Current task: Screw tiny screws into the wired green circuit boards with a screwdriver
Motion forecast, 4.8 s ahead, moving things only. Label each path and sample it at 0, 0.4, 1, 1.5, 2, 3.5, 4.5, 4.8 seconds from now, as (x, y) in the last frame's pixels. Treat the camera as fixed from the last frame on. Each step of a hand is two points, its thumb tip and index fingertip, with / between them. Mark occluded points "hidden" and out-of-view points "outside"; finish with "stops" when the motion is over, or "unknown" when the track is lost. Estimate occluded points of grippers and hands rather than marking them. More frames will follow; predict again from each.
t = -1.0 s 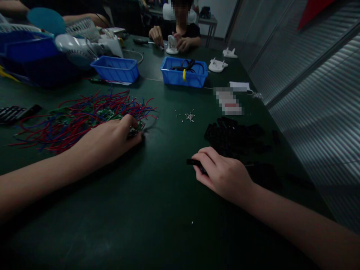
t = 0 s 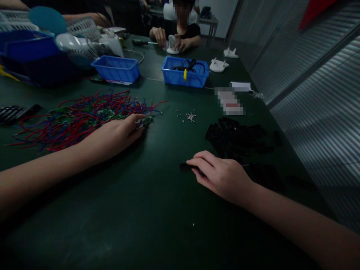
green circuit board with red and blue wires: (145, 122) (147, 121) (151, 119) (179, 147) (186, 165) (193, 161) stops
small purple-handled screwdriver: (238, 166) (238, 166) (227, 166) (217, 166) (240, 168) (244, 167) (241, 167) (244, 169)
green circuit board with red and blue wires: hidden hidden hidden (137, 136) hidden (137, 121) stops
left hand: (143, 131)/(145, 118) (144, 129)/(143, 119) (147, 128)/(144, 122) (172, 156)/(167, 158) (168, 151)/(168, 144) (177, 164)/(185, 158) (177, 168)/(183, 161) (179, 171)/(181, 165)
right hand: (197, 171)/(189, 162) (197, 171)/(189, 162) (197, 171)/(189, 162) (201, 170)/(202, 148) (201, 171)/(189, 158) (207, 166)/(201, 160) (204, 171)/(200, 167) (202, 173)/(198, 167)

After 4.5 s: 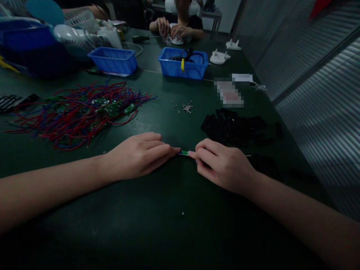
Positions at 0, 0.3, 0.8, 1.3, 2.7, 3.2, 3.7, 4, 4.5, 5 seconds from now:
narrow black plastic housing: (183, 155) (184, 156) (184, 156) hidden (182, 159) (180, 161) (172, 155) (173, 155) (176, 155) (178, 156)
small purple-handled screwdriver: (236, 157) (239, 159) (241, 159) (238, 156) (232, 156) (226, 154) (229, 155) (234, 153) (230, 154) (219, 154)
left hand: (169, 157)/(176, 151) (171, 161)/(175, 155) (173, 161)/(175, 159) (181, 159)/(178, 155) (178, 166)/(174, 164) (178, 165)/(172, 167) (174, 160)/(172, 153) (174, 159)/(171, 157) (174, 159)/(173, 156) (174, 111)/(168, 107)
right hand: (197, 161)/(193, 157) (195, 162)/(192, 157) (197, 162)/(192, 158) (194, 161)/(192, 158) (187, 164)/(185, 156) (183, 165)/(182, 161) (185, 157)/(183, 148) (188, 158)/(187, 154) stops

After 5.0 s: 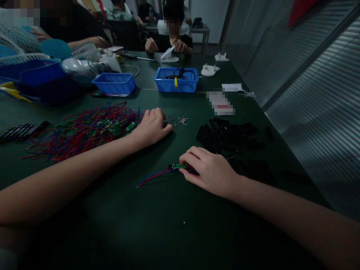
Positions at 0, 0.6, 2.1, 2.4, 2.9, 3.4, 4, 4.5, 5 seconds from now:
narrow black plastic housing: (177, 167) (178, 173) (178, 173) (177, 169) (184, 170) hidden hidden hidden hidden
small purple-handled screwdriver: (214, 163) (211, 165) (208, 168) (209, 166) (217, 143) (226, 96) (213, 157) (208, 159) (203, 164)
tiny silver screw: hidden hidden hidden (178, 117) hidden hidden hidden hidden (177, 163)
left hand: (171, 125)/(165, 121) (173, 122)/(171, 117) (177, 124)/(177, 122) (178, 121)/(177, 118) (173, 178)/(177, 177) (174, 178)/(177, 177) (171, 175)/(173, 172) (169, 174)/(173, 171) (174, 166)/(175, 163)
right hand: (184, 170)/(183, 164) (187, 175)/(183, 168) (188, 174)/(184, 169) (188, 171)/(185, 165) (199, 157)/(198, 136) (213, 100)/(223, 87) (188, 171)/(186, 166) (187, 170)/(184, 165) (185, 170)/(184, 166)

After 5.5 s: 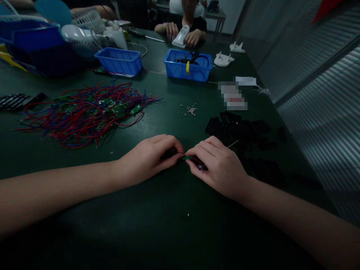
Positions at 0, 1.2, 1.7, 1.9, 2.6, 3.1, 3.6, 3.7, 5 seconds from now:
small purple-handled screwdriver: (208, 159) (210, 159) (210, 159) (208, 159) (208, 162) (208, 162) (208, 161) (207, 162) (205, 131)
left hand: (180, 158)/(180, 155) (182, 156)/(182, 153) (182, 160)/(182, 157) (183, 161)/(182, 160) (180, 165)/(181, 160) (178, 164)/(180, 159) (178, 165)/(178, 162) (179, 164)/(177, 163) (177, 160)/(170, 160)
right hand: (192, 162)/(189, 157) (193, 162)/(190, 155) (193, 161)/(193, 159) (193, 162)/(195, 161) (192, 163)/(191, 160) (192, 163)/(191, 160) (191, 162)/(191, 160) (194, 163)/(189, 154) (218, 94)/(215, 137)

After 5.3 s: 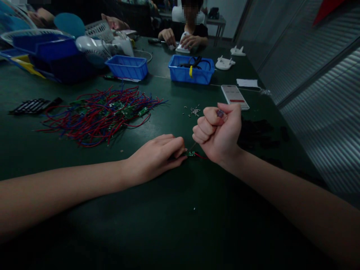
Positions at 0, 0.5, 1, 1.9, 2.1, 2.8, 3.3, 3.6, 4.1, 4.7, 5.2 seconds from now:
small purple-handled screwdriver: (207, 130) (200, 129) (193, 140) (194, 142) (201, 140) (206, 136) (201, 129) (204, 137) (203, 137) (199, 139) (200, 136)
left hand: (183, 158)/(175, 157) (183, 158)/(177, 156) (184, 157)/(184, 150) (183, 157)/(178, 156) (184, 157)/(180, 154) (178, 153)/(185, 143) (177, 153)/(185, 146) stops
right hand: (230, 90)/(222, 125) (215, 93)/(210, 136) (193, 131)/(187, 146) (194, 137)/(192, 139) (190, 141)/(204, 143) (194, 141)/(205, 127) (204, 119)/(202, 110) (198, 123)/(212, 122) (194, 139)/(197, 134) (197, 133)/(193, 119) (200, 131)/(190, 119)

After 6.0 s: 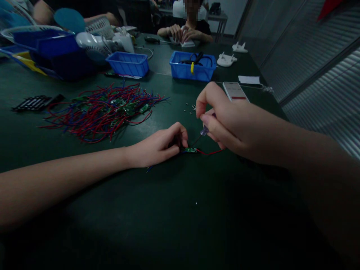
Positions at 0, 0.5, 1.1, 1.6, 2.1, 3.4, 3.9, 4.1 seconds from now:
small purple-handled screwdriver: (205, 130) (213, 123) (213, 127) (203, 126) (198, 136) (200, 134) (205, 135) (202, 128)
right hand: (205, 121)/(198, 114) (195, 117)/(211, 120) (192, 130)/(217, 127) (193, 126)/(193, 116) (198, 136)/(185, 126) (210, 103)/(222, 120) (216, 121)/(213, 128) (208, 99)/(215, 118)

